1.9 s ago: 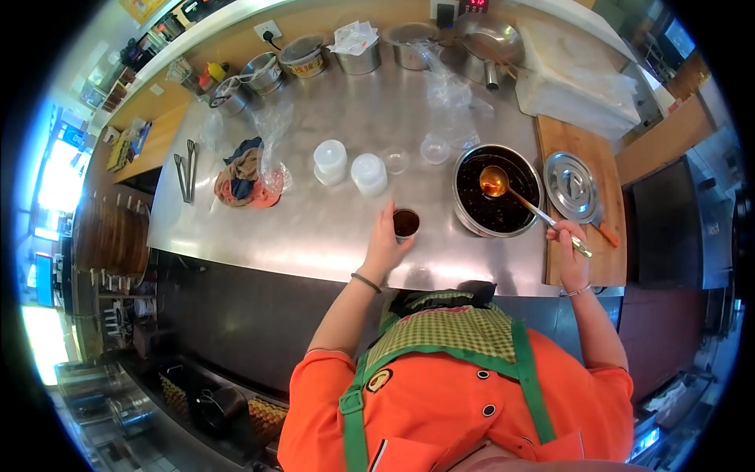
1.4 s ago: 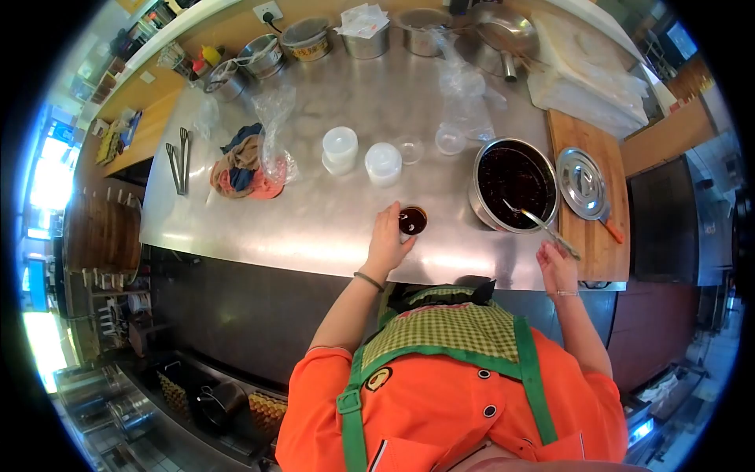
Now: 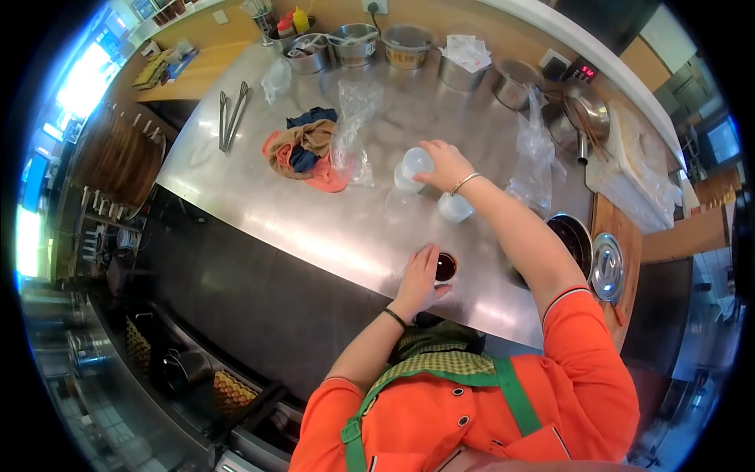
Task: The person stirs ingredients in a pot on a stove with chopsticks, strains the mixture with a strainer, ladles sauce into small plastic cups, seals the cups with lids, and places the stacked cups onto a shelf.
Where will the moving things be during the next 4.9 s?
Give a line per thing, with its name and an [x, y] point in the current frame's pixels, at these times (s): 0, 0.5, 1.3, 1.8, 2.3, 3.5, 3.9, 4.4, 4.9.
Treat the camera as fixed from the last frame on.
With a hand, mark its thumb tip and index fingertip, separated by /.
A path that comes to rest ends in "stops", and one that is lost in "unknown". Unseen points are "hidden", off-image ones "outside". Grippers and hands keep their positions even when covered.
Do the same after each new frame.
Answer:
long metal ladle: [571, 293] [571, 293] [571, 293] [571, 293] [571, 293] [571, 293] [571, 293] [573, 296] [587, 284]
small clear plastic cup: [444, 267] [443, 268] [433, 268] [433, 265] hidden hidden [408, 229] stops
round clear plastic lid: [418, 162] [391, 226] [433, 264] [433, 262] hidden hidden [409, 228] stops
small clear plastic cup: [484, 197] [484, 197] [484, 197] [484, 197] [484, 197] [483, 198] [493, 250] [502, 271] [511, 269]
left hand: [447, 287]/[436, 248] [448, 287]/[436, 249] [427, 286]/[426, 257] [426, 282]/[427, 252] [450, 261]/[450, 236] [433, 240]/[432, 210] [470, 262]/[469, 241] [502, 277]/[501, 254] [515, 286]/[512, 250]
right hand: [421, 175]/[421, 147] [400, 242]/[387, 216] [436, 285]/[434, 253] [437, 281]/[436, 249] [476, 292]/[478, 253] [487, 225]/[484, 210] [499, 283]/[498, 270] [575, 319]/[582, 311] [614, 295]/[603, 292]

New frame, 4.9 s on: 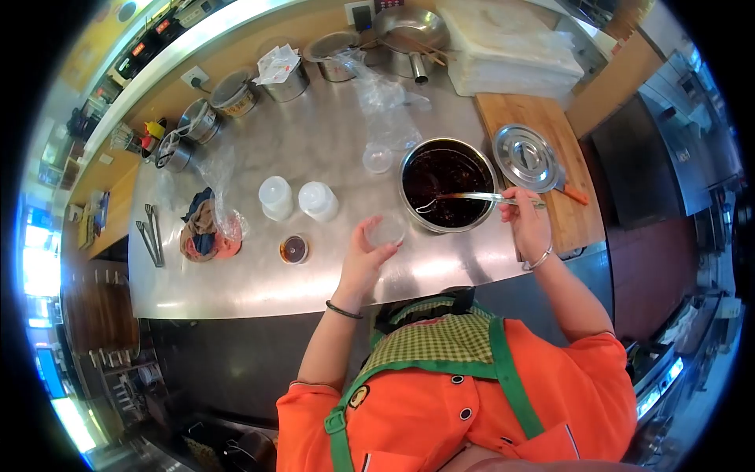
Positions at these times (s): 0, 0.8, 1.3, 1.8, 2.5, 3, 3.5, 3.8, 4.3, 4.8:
long metal ladle: [478, 197] [493, 182] [490, 195] [481, 189] [491, 186] [463, 201] [473, 189] [482, 198] [474, 214] [474, 214]
small clear plastic cup: [385, 232] [400, 199] [395, 200] [389, 201] [388, 204] [391, 200] [366, 220] [362, 234] [356, 241] [337, 261]
left hand: [392, 248]/[375, 215] [411, 218]/[382, 179] unknown
right hand: [520, 190]/[506, 194] [565, 179]/[550, 183] [560, 220]/[545, 219] [542, 230]/[530, 228] [560, 198]/[545, 200] [539, 223]/[520, 223] [548, 200]/[535, 200] [528, 213]/[517, 209] [478, 259]/[474, 252] [269, 205]/[257, 179]

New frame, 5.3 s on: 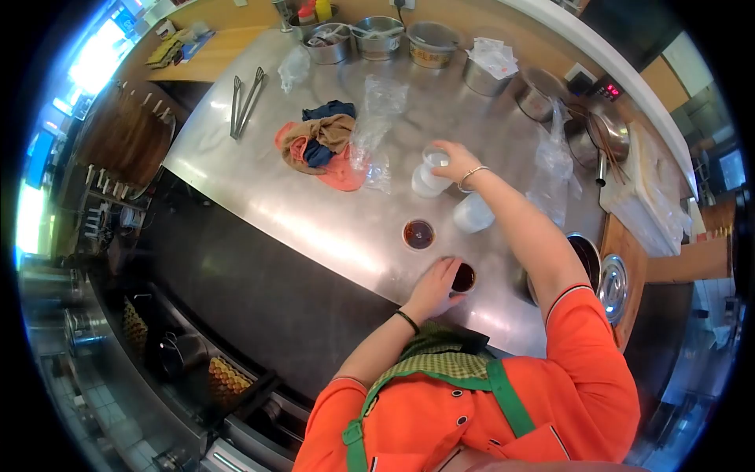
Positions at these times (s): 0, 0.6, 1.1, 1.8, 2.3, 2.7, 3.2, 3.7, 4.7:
small clear plastic cup: [461, 277] [460, 275] [458, 272] [446, 259] [438, 250] [445, 266] hidden hidden [402, 231]
round clear plastic lid: [436, 157] [469, 277] [460, 271] hidden hidden [445, 264] hidden hidden [404, 230]
left hand: [460, 296]/[459, 259] [450, 298]/[450, 259] [435, 289]/[448, 264] [416, 279]/[425, 256] [417, 283]/[427, 261] [416, 285]/[426, 269] [473, 284]/[483, 253] [451, 255]/[462, 236] [503, 296]/[519, 250]
right hand: [431, 175]/[433, 147] [469, 298]/[479, 260] [456, 292]/[468, 255] [434, 263]/[443, 234] [432, 258]/[444, 226] [436, 270]/[451, 232] [489, 311]/[499, 286] [485, 297]/[490, 275] [525, 288]/[513, 265]

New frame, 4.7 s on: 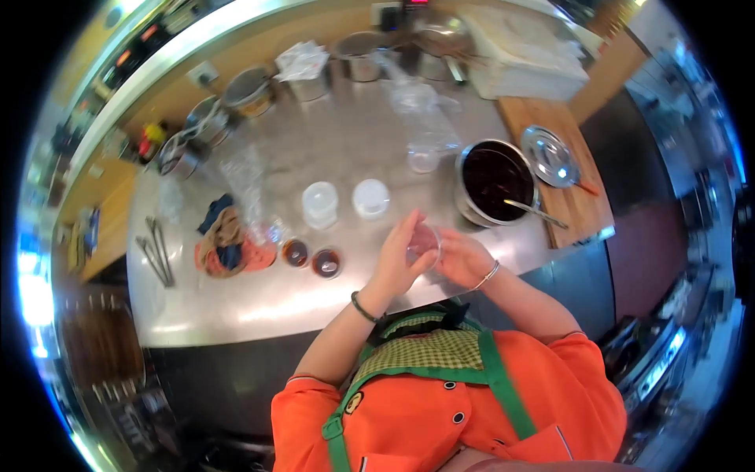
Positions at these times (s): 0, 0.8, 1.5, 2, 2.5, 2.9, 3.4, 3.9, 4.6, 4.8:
long metal ladle: [526, 209] [526, 189] [554, 184] [579, 184] [580, 203] [569, 204] [567, 195] [566, 216] [523, 221] [517, 215]
small clear plastic cup: [422, 245] [456, 228] [471, 185] [508, 179] [505, 182] [486, 185] [477, 188] [483, 188] [408, 246] [393, 257]
left hand: [432, 256]/[415, 210] [467, 241]/[451, 206] [477, 205]/[466, 159] [516, 199]/[490, 147] [514, 199]/[487, 148] [497, 202]/[467, 155] [487, 206]/[462, 158] [491, 204]/[461, 158] [420, 256]/[389, 219] [404, 268]/[374, 234]
right hand: [442, 237]/[420, 225] [547, 181]/[536, 186] [599, 186]/[587, 188] [623, 193]/[609, 193] [612, 240]/[602, 236] [598, 219]/[586, 220] [610, 207]/[600, 207] [592, 254]/[588, 250] [537, 240]/[536, 230] [524, 254]/[527, 241]

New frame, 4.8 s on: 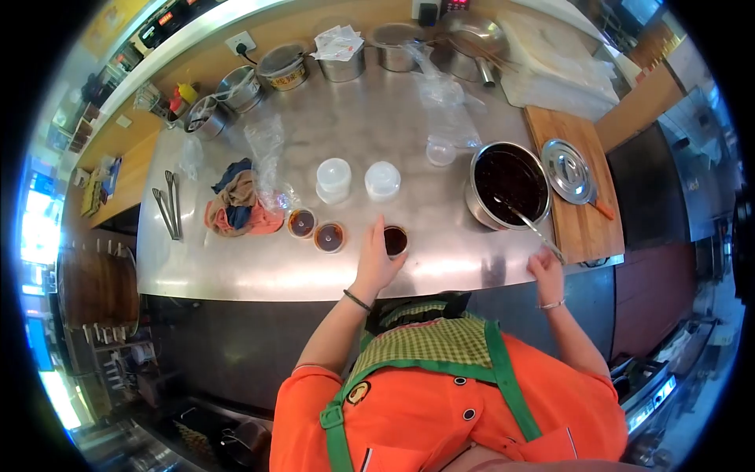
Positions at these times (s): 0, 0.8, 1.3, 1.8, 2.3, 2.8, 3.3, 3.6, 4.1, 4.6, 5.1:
small clear plastic cup: [394, 241] [379, 244] [378, 244] [373, 248] [373, 255] [373, 253] [373, 251] [373, 250] [323, 240] [328, 237] [328, 237]
round clear plastic lid: hidden [331, 172] [336, 191] [374, 245] hidden hidden hidden [372, 249] [322, 239] [327, 235] [327, 235]
small clear plastic cup: hidden hidden hidden hidden hidden hidden hidden hidden hidden [380, 173] [443, 245]
left hand: [403, 254]/[379, 215] [387, 260]/[365, 226] [384, 263]/[359, 226] [364, 272]/[350, 247] [370, 272]/[356, 245] [363, 276]/[347, 250] [357, 278]/[344, 252] [352, 277]/[340, 256] [338, 293]/[328, 274] [363, 272]/[354, 250] [437, 238]/[433, 216]
right hand: [526, 262]/[532, 250] [334, 181]/[325, 149] [339, 209]/[320, 171] [377, 262]/[360, 229] [377, 262]/[363, 230] [362, 252]/[350, 227] [356, 257]/[344, 228] [372, 266]/[353, 234] [322, 257]/[311, 222] [382, 185]/[382, 151] [449, 270]/[457, 230]

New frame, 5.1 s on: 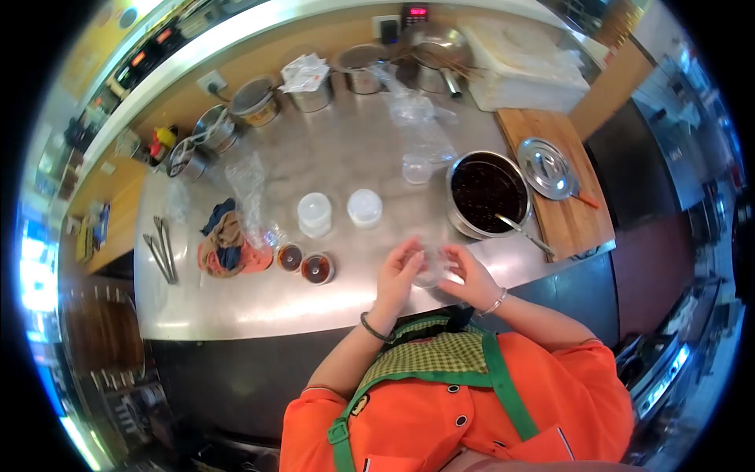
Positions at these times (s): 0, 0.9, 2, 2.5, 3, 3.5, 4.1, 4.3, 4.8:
long metal ladle: [516, 228] [519, 207] [548, 194] [567, 198] [565, 200] [550, 219] [557, 209] [555, 218] [528, 221]
small clear plastic cup: [427, 264] [454, 309] [453, 204] [487, 186] [477, 192] [458, 201] [472, 197] [466, 199] [417, 232]
left hand: [420, 259]/[414, 237] [453, 337]/[462, 293] [463, 225]/[444, 182] [495, 207]/[468, 159] [488, 207]/[459, 159] [470, 219]/[441, 171] [480, 217]/[452, 166] [476, 217]/[445, 167] [432, 245]/[396, 205]
right hand: [436, 288]/[439, 248] [543, 204]/[533, 207] [595, 201]/[585, 202] [608, 213]/[596, 214] [604, 229]/[593, 228] [583, 232]/[573, 234] [597, 233]/[584, 235] [592, 250]/[578, 250] [552, 248]/[548, 245]

